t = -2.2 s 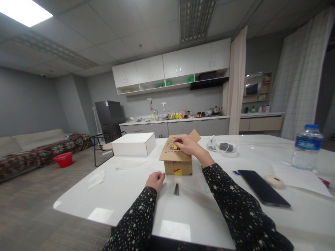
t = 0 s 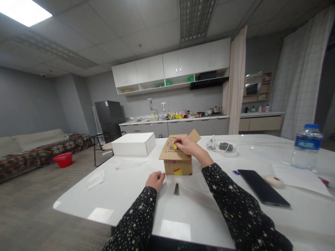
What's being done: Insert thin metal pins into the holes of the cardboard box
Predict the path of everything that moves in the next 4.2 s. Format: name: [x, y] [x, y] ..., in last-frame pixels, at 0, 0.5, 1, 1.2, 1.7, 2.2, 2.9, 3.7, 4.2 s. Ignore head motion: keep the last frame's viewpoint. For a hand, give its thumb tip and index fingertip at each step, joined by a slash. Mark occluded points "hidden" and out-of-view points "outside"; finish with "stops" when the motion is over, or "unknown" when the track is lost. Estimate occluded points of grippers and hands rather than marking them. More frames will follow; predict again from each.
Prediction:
right hand: [176, 144]/[173, 146] [181, 145]/[178, 146] [177, 148]/[173, 150] [176, 147]/[172, 148] [180, 144]/[176, 146] [177, 148]/[173, 149] [181, 149]/[177, 150] [180, 147]/[176, 149] [179, 148]/[174, 151]

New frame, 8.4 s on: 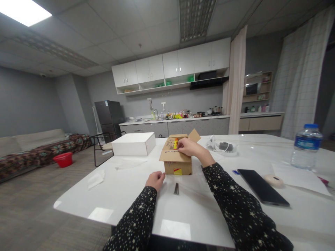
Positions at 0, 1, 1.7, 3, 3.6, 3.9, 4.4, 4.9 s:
left hand: [164, 174]/[159, 181] [164, 174]/[159, 181] [164, 174]/[159, 182] [151, 177]/[146, 185] [131, 179]/[132, 182] stops
right hand: [181, 150]/[178, 151] [181, 150]/[178, 151] [177, 148]/[176, 150] [158, 188]/[157, 188] [145, 202]/[147, 196] [143, 205]/[145, 198] [143, 207]/[146, 192] [148, 211]/[149, 197]

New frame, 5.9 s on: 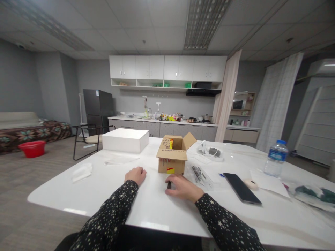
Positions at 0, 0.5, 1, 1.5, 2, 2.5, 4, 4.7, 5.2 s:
right hand: [167, 192]/[165, 185] [167, 189]/[167, 185] [168, 184]/[169, 187] [169, 175]/[169, 180] [170, 173]/[169, 177] [170, 173]/[170, 176] [174, 177]/[171, 176] [174, 181]/[175, 181] [175, 182]/[176, 181]

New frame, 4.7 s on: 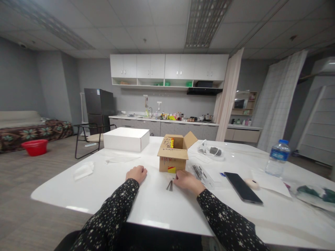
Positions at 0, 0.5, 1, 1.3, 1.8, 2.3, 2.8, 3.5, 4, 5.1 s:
thin metal pin: [174, 178] [175, 178] [174, 176] [173, 175] [171, 170] [181, 160] [187, 151] [184, 152] [182, 151] hidden
right hand: [175, 179]/[176, 180] [177, 180]/[177, 179] [177, 179]/[177, 178] [176, 177]/[174, 177] [172, 173]/[171, 172] [179, 161]/[181, 161] [184, 154]/[189, 148] [186, 154]/[184, 152] [179, 156]/[181, 144] [174, 158]/[179, 142]

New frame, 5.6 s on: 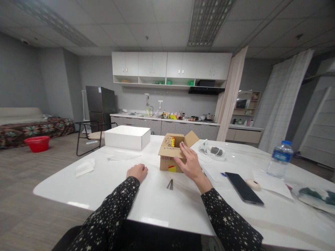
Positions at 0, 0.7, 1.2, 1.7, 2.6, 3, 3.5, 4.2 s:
right hand: [176, 158]/[179, 143] [179, 154]/[179, 143] [179, 153]/[179, 146] [179, 152]/[178, 146] [178, 153]/[179, 146] [178, 153]/[179, 145] [177, 148]/[175, 146] [179, 147]/[178, 140]

